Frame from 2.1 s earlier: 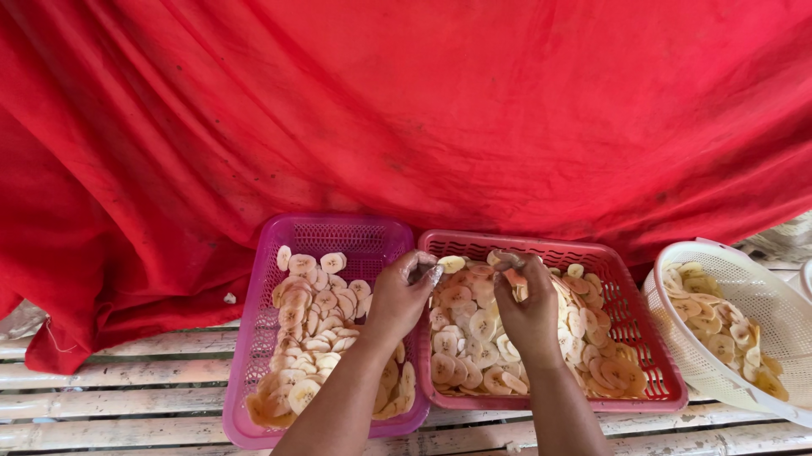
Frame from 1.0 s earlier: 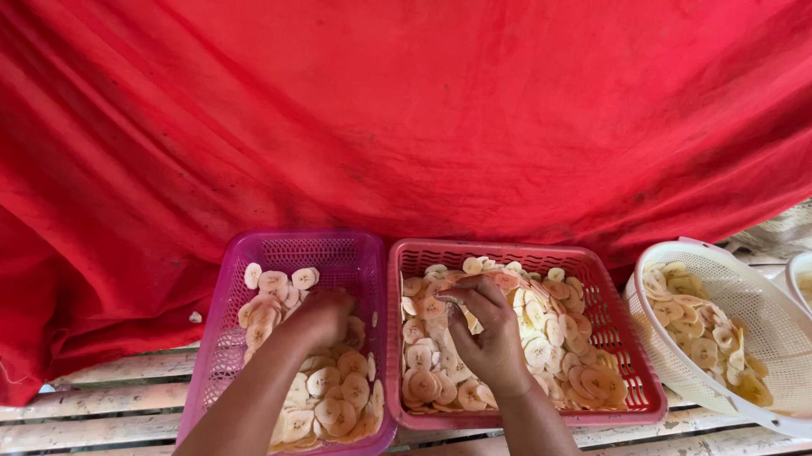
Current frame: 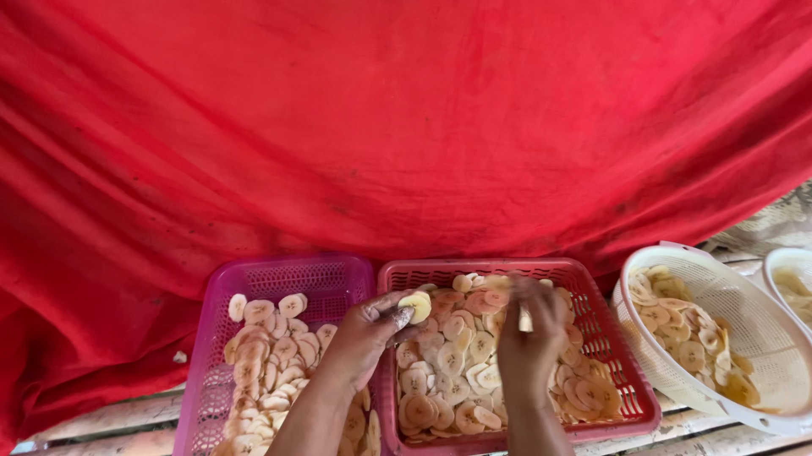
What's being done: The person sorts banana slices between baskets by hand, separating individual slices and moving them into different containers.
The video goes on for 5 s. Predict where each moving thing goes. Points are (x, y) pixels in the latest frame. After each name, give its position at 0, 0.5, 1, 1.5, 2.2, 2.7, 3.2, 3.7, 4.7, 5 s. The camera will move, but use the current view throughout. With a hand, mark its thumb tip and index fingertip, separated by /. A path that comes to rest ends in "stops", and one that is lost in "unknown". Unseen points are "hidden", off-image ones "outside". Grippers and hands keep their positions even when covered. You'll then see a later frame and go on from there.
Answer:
small stack of banana slices: (415, 307) (431, 321) (421, 312) hidden hidden hidden hidden hidden hidden hidden
bunch of banana slices: hidden hidden hidden hidden hidden (303, 357) (324, 320) (424, 296) (438, 290) (438, 294)
banana slice scraps: (525, 319) (473, 329) (531, 320) (545, 312) (532, 314) (531, 313) (515, 316) hidden hidden hidden
left hand: (409, 313)/(417, 294) (418, 327)/(424, 315) (406, 313)/(416, 301) (326, 276)/(333, 251) (303, 352)/(325, 321) (286, 368)/(323, 343) (328, 326)/(322, 300) (421, 307)/(433, 292) (422, 302)/(437, 298) (423, 303)/(442, 301)
right hand: (512, 291)/(508, 277) (450, 319)/(442, 303) (514, 294)/(521, 292) (534, 293)/(534, 281) (520, 293)/(517, 283) (517, 294)/(513, 282) (500, 294)/(495, 284) (447, 323)/(445, 300) (445, 323)/(446, 297) (469, 305)/(461, 296)

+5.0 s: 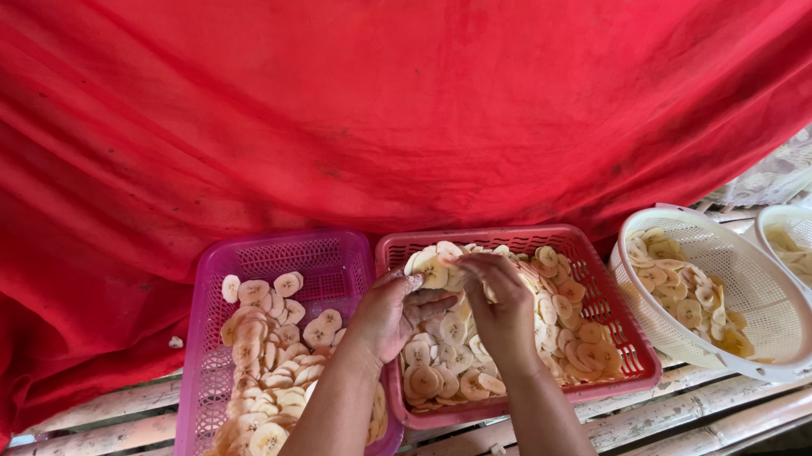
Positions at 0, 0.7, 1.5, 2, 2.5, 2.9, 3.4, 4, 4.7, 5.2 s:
bunch of banana slices: (434, 265) (441, 277) (432, 271) (438, 275) (420, 272) (425, 270) (416, 266) (423, 270) hidden hidden
banana slice scraps: hidden (505, 291) (533, 283) (550, 278) (505, 286) (510, 285) (473, 298) (515, 292) (520, 293) (521, 291)
left hand: (419, 275)/(437, 272) (426, 275)/(441, 272) (412, 267)/(436, 269) (420, 271)/(441, 267) (421, 267)/(438, 267) (449, 295)/(443, 267) (439, 285)/(430, 260) (447, 291)/(440, 259) (431, 285)/(431, 268) (277, 283)/(286, 271)
right hand: (465, 274)/(458, 264) (481, 277)/(477, 259) (444, 296)/(440, 275) (534, 261)/(539, 250) (481, 275)/(478, 259) (488, 271)/(492, 258) (453, 292)/(456, 265) (495, 272)/(487, 260) (509, 289)/(500, 270) (507, 285)/(501, 266)

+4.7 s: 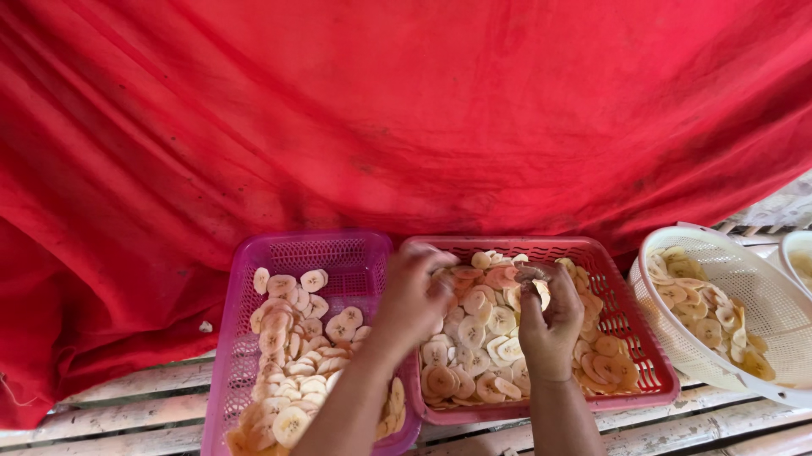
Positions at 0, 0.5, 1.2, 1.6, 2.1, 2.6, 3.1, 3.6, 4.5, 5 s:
large clump of banana slices: (279, 307) (279, 307) (304, 328) (306, 350) (384, 266) (464, 259) (436, 269) (431, 279) (454, 289) (463, 303)
banana slice scraps: (540, 294) (542, 292) (542, 292) (546, 296) (500, 305) (482, 306) (488, 302) (512, 296) (541, 290) (551, 291)
left hand: (452, 280)/(453, 264) (301, 268)/(309, 258) (301, 329)/(305, 286) (290, 333)/(290, 316) (339, 258)/(338, 248) (422, 258)/(430, 252) (435, 265)/(440, 264) (441, 270)/(446, 263) (458, 283)/(459, 272) (466, 296)/(465, 277)
right hand: (530, 289)/(523, 270) (528, 285)/(523, 266) (527, 280)/(522, 262) (529, 282)/(524, 265) (475, 294)/(473, 273) (458, 305)/(456, 276) (465, 290)/(463, 274) (494, 276)/(490, 261) (526, 277)/(522, 257) (534, 272)/(535, 258)

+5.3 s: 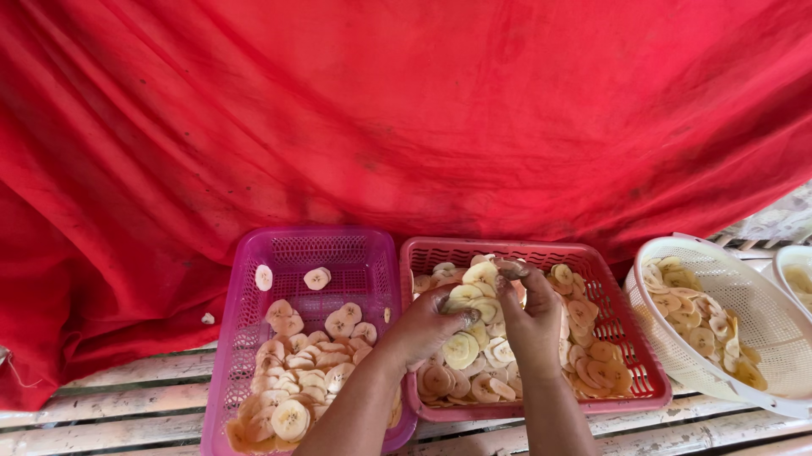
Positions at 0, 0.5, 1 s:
large clump of banana slices: (472, 308) (460, 301) (455, 295)
left hand: (479, 314)/(479, 296) (459, 288)/(456, 286) (451, 282)/(456, 282)
right hand: (501, 282)/(500, 263) (493, 285)/(493, 273) (481, 291)/(488, 281)

